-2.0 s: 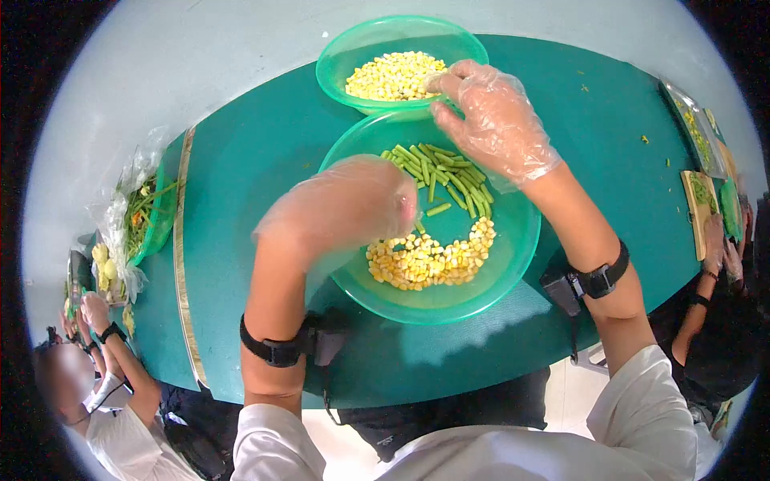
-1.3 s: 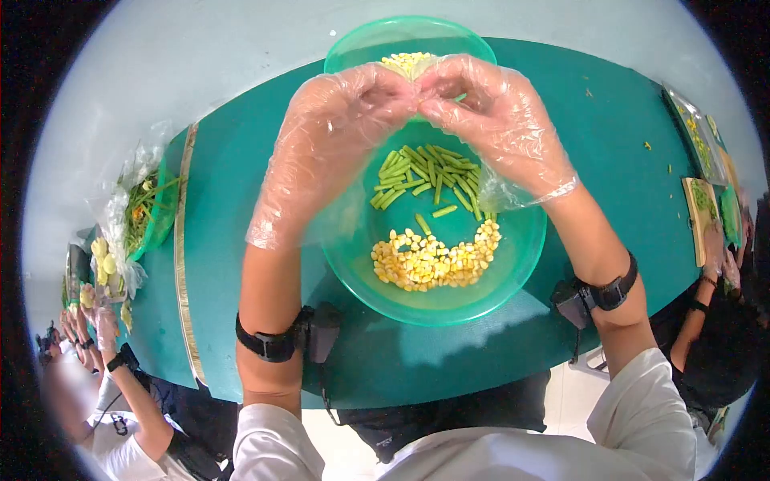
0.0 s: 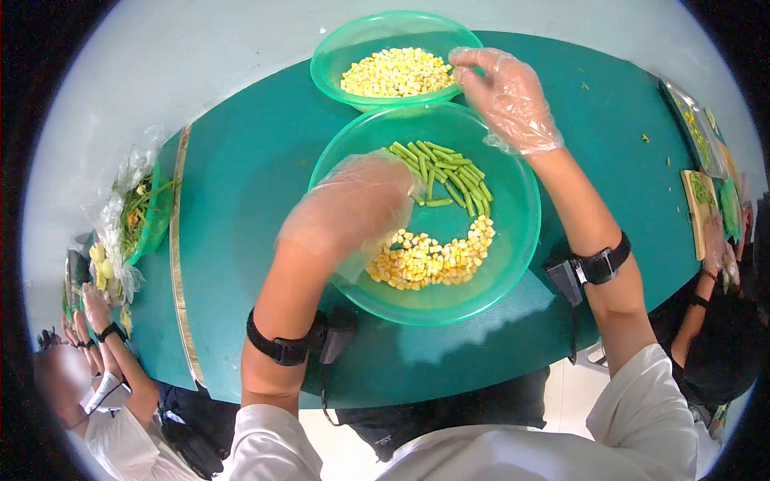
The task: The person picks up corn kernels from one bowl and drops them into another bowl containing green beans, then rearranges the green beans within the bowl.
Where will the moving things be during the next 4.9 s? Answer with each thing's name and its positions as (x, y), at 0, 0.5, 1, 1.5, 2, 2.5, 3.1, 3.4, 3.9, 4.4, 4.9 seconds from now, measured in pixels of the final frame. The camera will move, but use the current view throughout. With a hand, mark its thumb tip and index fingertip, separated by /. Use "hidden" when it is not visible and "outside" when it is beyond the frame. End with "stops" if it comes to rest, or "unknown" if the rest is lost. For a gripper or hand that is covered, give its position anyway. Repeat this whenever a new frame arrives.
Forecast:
left hand: (403, 194)/(410, 193) (406, 203)/(418, 197) (444, 227)/(482, 211) (438, 219)/(469, 211) (449, 219)/(466, 209) (456, 234)/(451, 226) (449, 239)/(441, 233) (451, 240)/(445, 236) (450, 237)/(441, 237) (456, 237)/(441, 236) (419, 131)/(407, 137)
right hand: (460, 71)/(457, 61) (450, 82)/(450, 73) (452, 85)/(450, 79) (450, 84)/(449, 77) (450, 82)/(450, 77) (449, 83)/(447, 80) stops

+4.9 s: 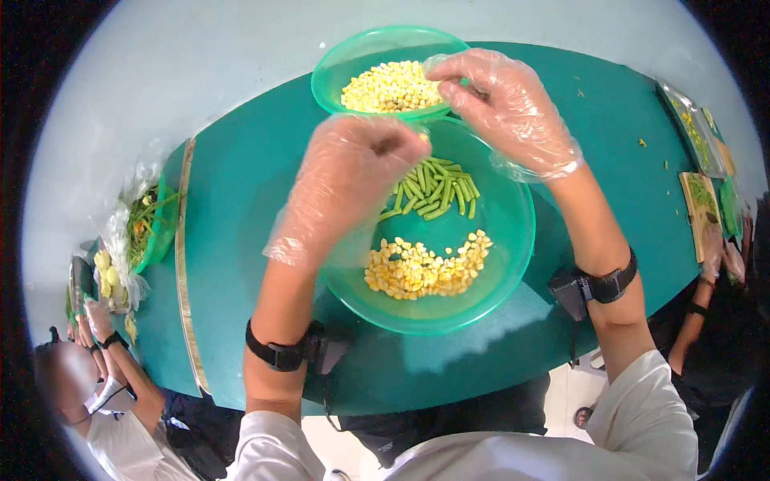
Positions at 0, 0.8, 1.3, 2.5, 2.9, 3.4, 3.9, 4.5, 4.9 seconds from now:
left hand: (416, 147)/(406, 152) (434, 177)/(427, 170) (447, 254)/(445, 250) (398, 129)/(403, 109) (407, 149)/(410, 131) (395, 233)/(404, 223) (397, 234)/(398, 231) (406, 223)/(393, 225) (399, 157)/(389, 158)
right hand: (442, 94)/(434, 75) (438, 92)/(432, 85) (452, 78)/(443, 72) (417, 107)/(405, 111) (439, 79)/(417, 83) (466, 61)/(448, 73) (461, 65)/(429, 68) (448, 69)/(423, 75) (438, 92)/(412, 92)

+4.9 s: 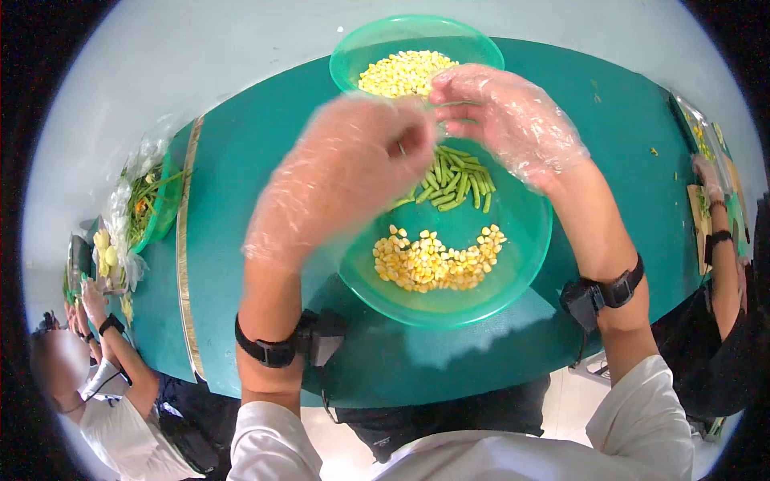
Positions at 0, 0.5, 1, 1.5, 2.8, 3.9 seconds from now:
left hand: (424, 143)/(414, 143) (416, 123)/(414, 109) (425, 221)/(433, 220) (430, 205)/(418, 206) (387, 219)/(390, 208) (416, 215)/(406, 212)
right hand: (467, 80)/(439, 79) (438, 108)/(422, 115) (476, 73)/(460, 68) (471, 76)/(454, 70) (485, 62)/(469, 61) (461, 77)/(442, 70)

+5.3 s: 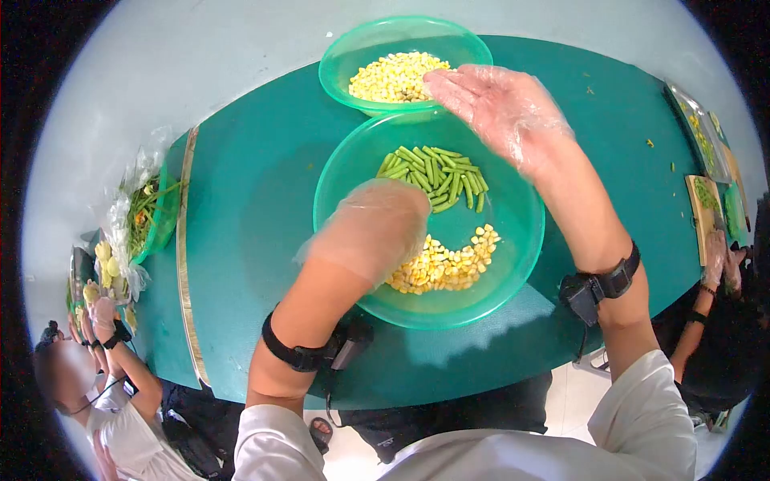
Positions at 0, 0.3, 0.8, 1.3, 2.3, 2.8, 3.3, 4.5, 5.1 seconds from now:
left hand: (408, 233)/(404, 225) (429, 156)/(417, 154) (413, 114)/(403, 105) (426, 233)/(432, 222) (411, 108)/(396, 100) (416, 203)/(408, 196) (426, 235)/(418, 235) (413, 118)/(408, 104) (433, 238)/(435, 220)
right hand: (471, 67)/(447, 71) (443, 86)/(421, 81) (430, 101)/(416, 93) (470, 64)/(456, 60) (432, 98)/(408, 96) (464, 66)/(442, 64) (492, 47)/(460, 55) (441, 96)/(410, 100) (481, 52)/(464, 54)

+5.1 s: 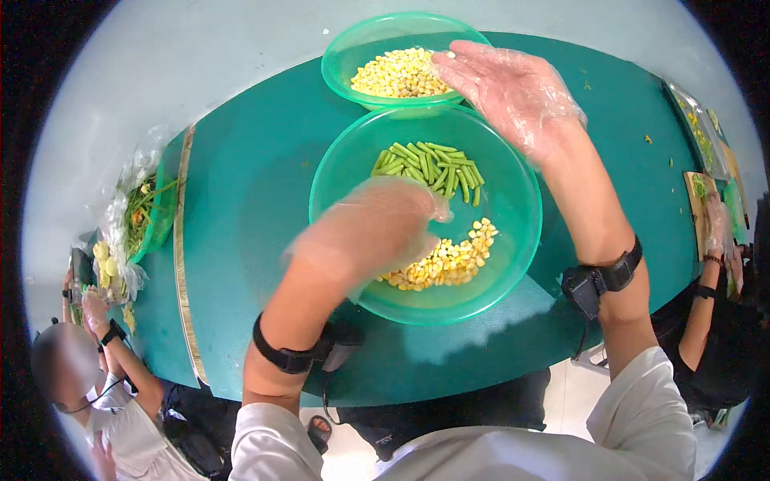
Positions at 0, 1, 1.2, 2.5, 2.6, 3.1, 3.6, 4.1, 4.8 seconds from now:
left hand: (430, 233)/(432, 216) (442, 225)/(432, 224) (444, 174)/(437, 170) (440, 237)/(426, 233) (440, 238)/(428, 233) (391, 118)/(375, 114) (412, 142)/(401, 127) (441, 240)/(452, 218) (446, 232)/(437, 229)
right hand: (477, 47)/(460, 49) (467, 51)/(437, 52) (450, 65)/(423, 73) (483, 45)/(457, 44) (488, 41)/(457, 38) (433, 87)/(403, 86) (448, 73)/(433, 67) (480, 49)/(455, 52) (458, 58)/(431, 60)

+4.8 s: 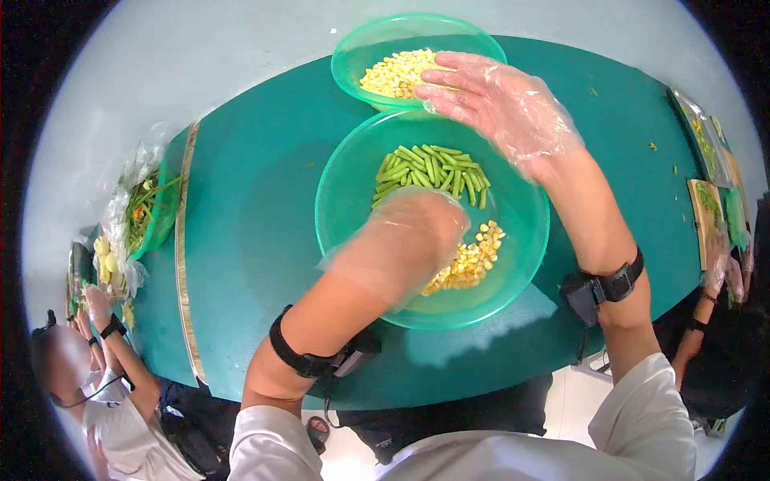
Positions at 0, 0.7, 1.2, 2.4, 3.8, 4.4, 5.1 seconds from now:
left hand: (451, 236)/(442, 233) (421, 173)/(407, 162) (415, 132)/(406, 117) (455, 249)/(483, 215) (453, 129)/(448, 113) (428, 102)/(421, 82) (411, 101)/(404, 90)
right hand: (469, 61)/(440, 62) (456, 82)/(423, 86) (470, 53)/(430, 65) (494, 49)/(446, 50) (450, 70)/(420, 85) (497, 41)/(450, 47) (466, 58)/(421, 76)

